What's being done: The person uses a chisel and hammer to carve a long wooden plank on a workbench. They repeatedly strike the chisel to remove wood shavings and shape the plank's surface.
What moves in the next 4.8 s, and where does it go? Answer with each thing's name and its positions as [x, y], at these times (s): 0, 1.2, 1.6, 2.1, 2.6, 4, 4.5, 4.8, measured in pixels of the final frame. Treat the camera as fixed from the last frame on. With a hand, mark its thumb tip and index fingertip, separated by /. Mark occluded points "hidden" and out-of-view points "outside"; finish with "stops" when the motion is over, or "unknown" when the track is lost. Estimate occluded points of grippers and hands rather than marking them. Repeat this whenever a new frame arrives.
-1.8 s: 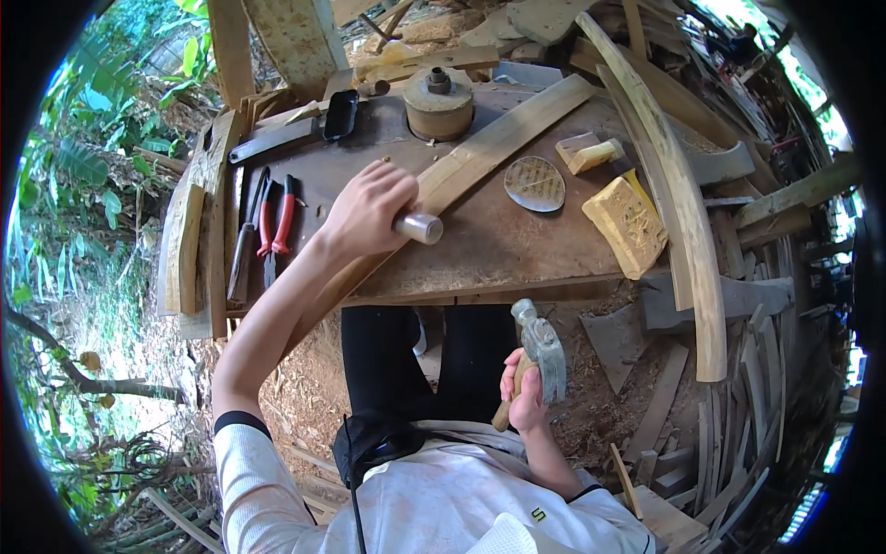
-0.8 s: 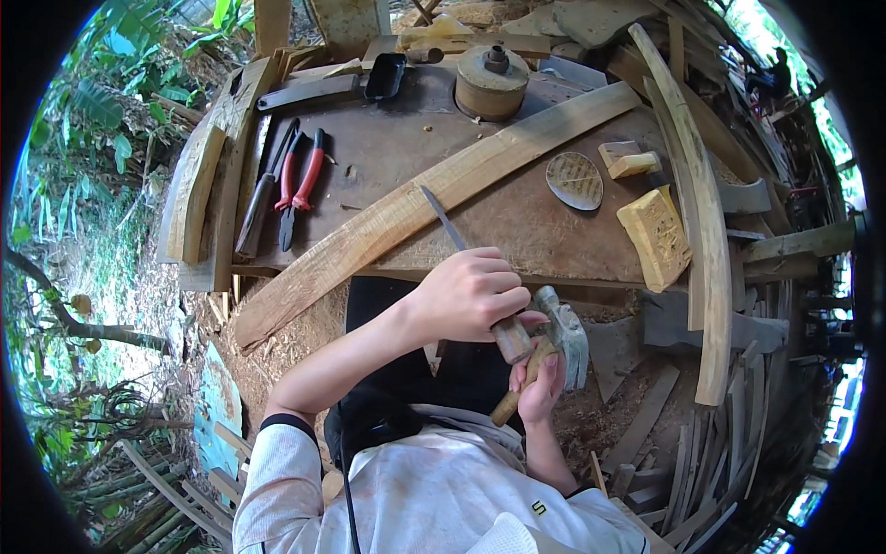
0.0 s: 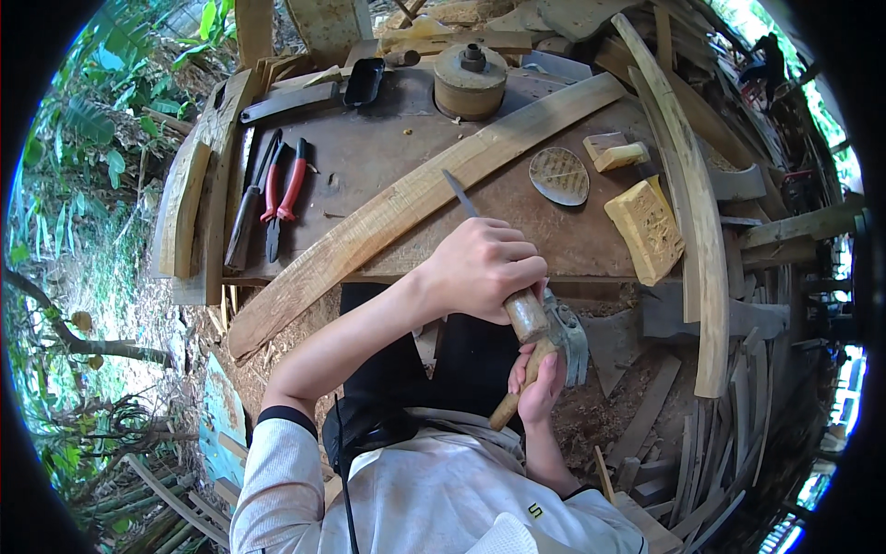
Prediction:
wooden-handled chisel: [497, 263] [470, 247] [480, 238] [478, 234] [476, 235] [482, 236] stops
claw hammer: [548, 353] [545, 360] [544, 363] [534, 376] [537, 406] [538, 403] [541, 409] [534, 409]
left hand: [535, 294]/[520, 281] [509, 244]/[482, 251] [514, 247]/[493, 247] [514, 245]/[488, 240] [515, 256]/[490, 250] [522, 275]/[496, 253] stops
right hand: [554, 353]/[522, 351] [547, 374]/[515, 347] [544, 383]/[513, 354] [505, 423]/[510, 383] [501, 412]/[507, 386] [503, 397]/[511, 383] [513, 422]/[519, 386] [508, 388]/[510, 388]

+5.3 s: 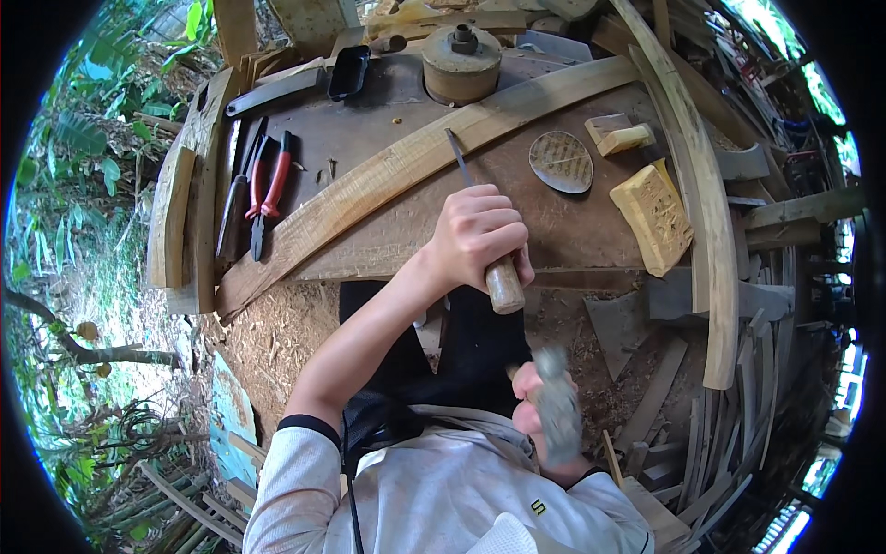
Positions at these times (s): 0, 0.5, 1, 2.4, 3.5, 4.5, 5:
wooden-handled chisel: [485, 226] [485, 224] [493, 271] [542, 191] [528, 214] [531, 209] [536, 208]
claw hammer: [550, 400] [545, 406] [557, 363] [547, 345] [603, 372] [618, 383] [618, 369]
long wooden plank: [411, 161] [411, 161] [409, 216] [430, 158] stops
left hand: [521, 270]/[500, 250] [522, 271]/[504, 250] [543, 279]/[510, 281] [580, 223]/[579, 203] [571, 242]/[566, 231] [588, 233]/[557, 230] [579, 234]/[569, 228]
right hand: [513, 393]/[514, 382] [508, 391]/[516, 382] [560, 378]/[527, 363] [526, 354]/[517, 347] [640, 387]/[584, 371] [654, 383]/[598, 381] [655, 365]/[605, 358]

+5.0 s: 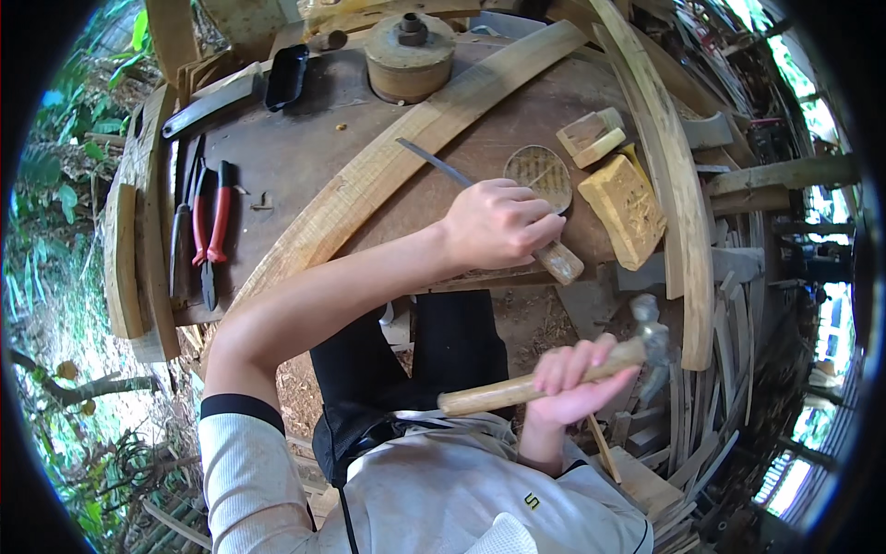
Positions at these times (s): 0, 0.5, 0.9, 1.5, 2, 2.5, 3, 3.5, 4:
wooden-handled chisel: [498, 209] [493, 208] [490, 207] [489, 201] [492, 205] [488, 205] [491, 206] [504, 182] [393, 76]
claw hammer: [595, 367] [597, 369] [580, 350] [575, 337] [591, 357] [588, 354] [585, 364] [567, 330] [536, 335]
left hand: [547, 233]/[536, 229] [531, 242]/[536, 229] [530, 239]/[533, 225] [529, 235]/[542, 224] [531, 236]/[541, 225] [542, 235]/[532, 229] [546, 233]/[523, 229] [549, 209]/[558, 195] [439, 75]/[443, 92]
right hand: [632, 359]/[582, 358] [628, 368]/[572, 350] [627, 366]/[567, 349] [621, 354]/[558, 342] [627, 359]/[569, 343] [629, 353]/[574, 346] [621, 357]/[557, 357] [604, 325]/[551, 339] [565, 327]/[518, 344]

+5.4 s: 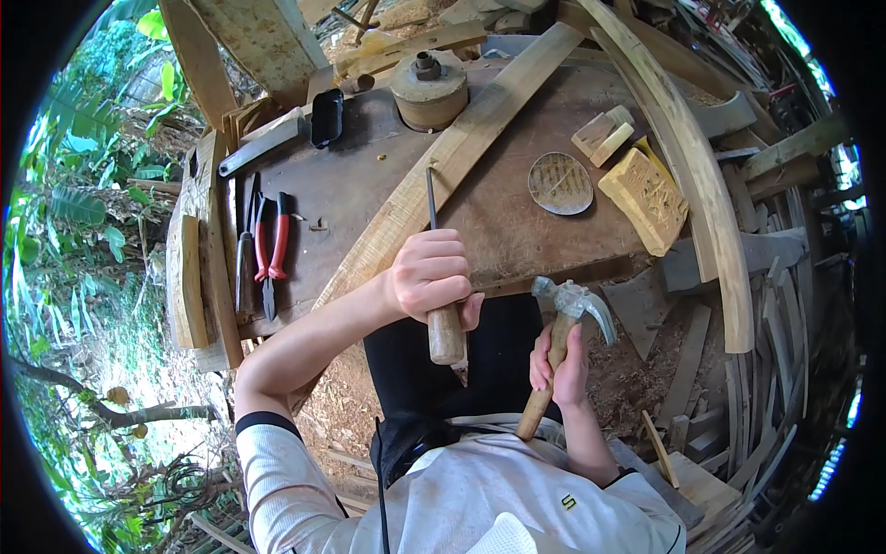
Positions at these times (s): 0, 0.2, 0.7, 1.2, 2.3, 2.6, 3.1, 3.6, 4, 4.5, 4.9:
wooden-handled chisel: [440, 270] [446, 270] [448, 260] [458, 259] [468, 248] [473, 250] [469, 243] stops
claw hammer: [562, 337] [562, 337] [560, 337] [526, 398] [536, 398] [547, 420] [541, 380] [529, 396] [527, 392] [528, 382] [519, 401]
left hand: [480, 283]/[449, 291] [484, 283]/[452, 291] [485, 275]/[453, 284] [495, 289]/[471, 282] [505, 291]/[484, 273] [505, 288]/[484, 270] [503, 285]/[486, 267] stops

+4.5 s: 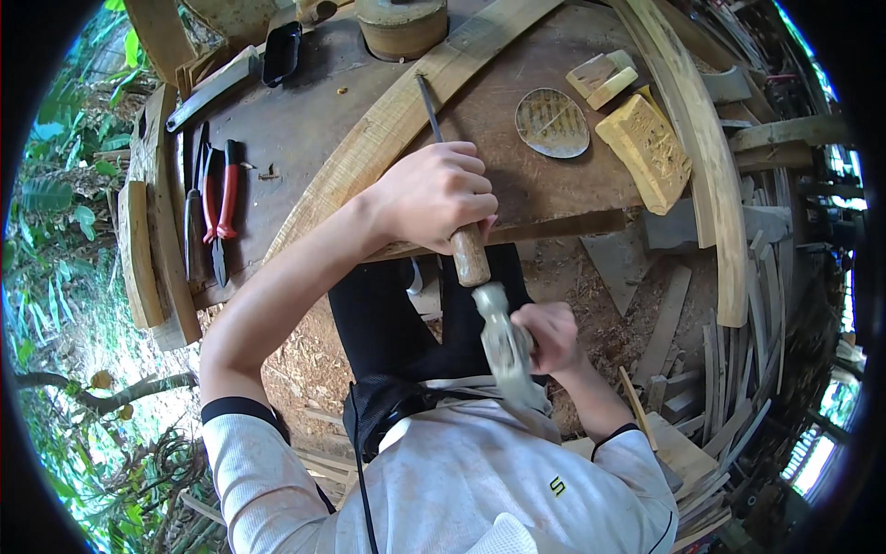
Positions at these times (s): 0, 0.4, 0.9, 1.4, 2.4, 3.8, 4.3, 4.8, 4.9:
wooden-handled chisel: [451, 184] [452, 184] [457, 181] [457, 179] [438, 181] [459, 181] [457, 177] [444, 157] [445, 166]
claw hammer: [511, 346] [501, 367] [516, 329] [515, 331] [561, 319] [532, 354] [528, 342] [533, 357] [538, 351]
left hand: [482, 234]/[463, 218] [476, 236]/[467, 214] [477, 238]/[465, 214] [475, 231]/[466, 209] [483, 185]/[450, 197] [492, 222]/[483, 207] [492, 223]/[482, 205] [482, 196]/[469, 186] [483, 211]/[474, 195]
right hand: [505, 357]/[519, 339] [499, 366]/[521, 333] [512, 352]/[533, 317] [514, 352]/[533, 317] [540, 336]/[536, 314] [499, 345]/[510, 336] [500, 353]/[505, 335] [501, 351]/[505, 327] [509, 367]/[508, 332]

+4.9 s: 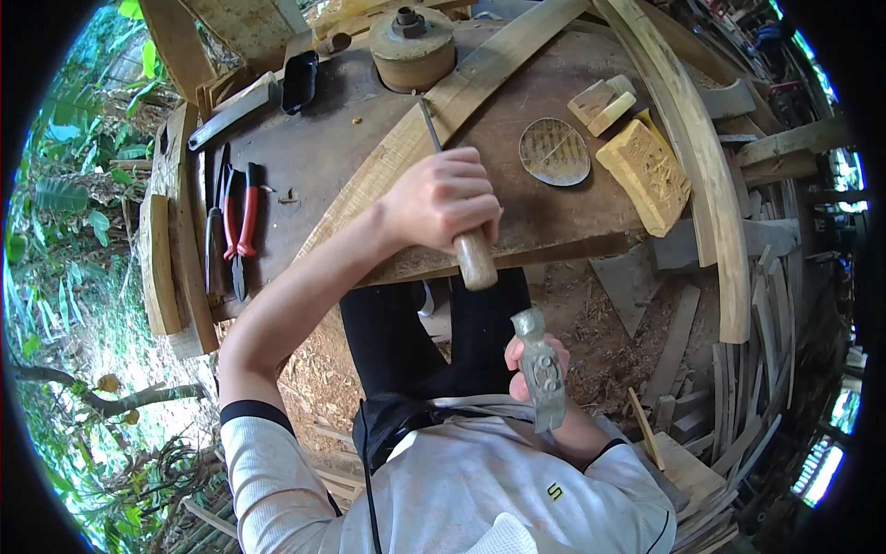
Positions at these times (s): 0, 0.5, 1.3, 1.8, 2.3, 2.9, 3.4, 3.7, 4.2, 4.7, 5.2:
wooden-handled chisel: [451, 194] [461, 208] [453, 195] [463, 203] [465, 200] [468, 194] [468, 192] [472, 191] [480, 189] [483, 189] [475, 190]
claw hammer: [540, 370] [542, 373] [531, 378] [542, 377] [532, 384] [515, 355] [532, 368] [516, 342] [530, 370] [550, 373] [556, 356]
left hand: [487, 236]/[478, 221] [494, 250]/[483, 235] [491, 237]/[476, 222] [495, 248]/[480, 229] [500, 240]/[482, 226] [496, 246]/[487, 228] [493, 242]/[483, 222] [497, 238]/[485, 219] [499, 235]/[494, 219] [491, 239]/[498, 217] [491, 239]/[491, 221]
right hand: [512, 384]/[512, 351] [516, 389]/[515, 357] [493, 369]/[499, 361] [512, 394]/[510, 362] [489, 380]/[500, 368] [484, 360]/[494, 355] [496, 346]/[505, 341] [489, 350]/[500, 342] [498, 356]/[505, 347] [516, 350]/[524, 345] [540, 373]/[561, 339]

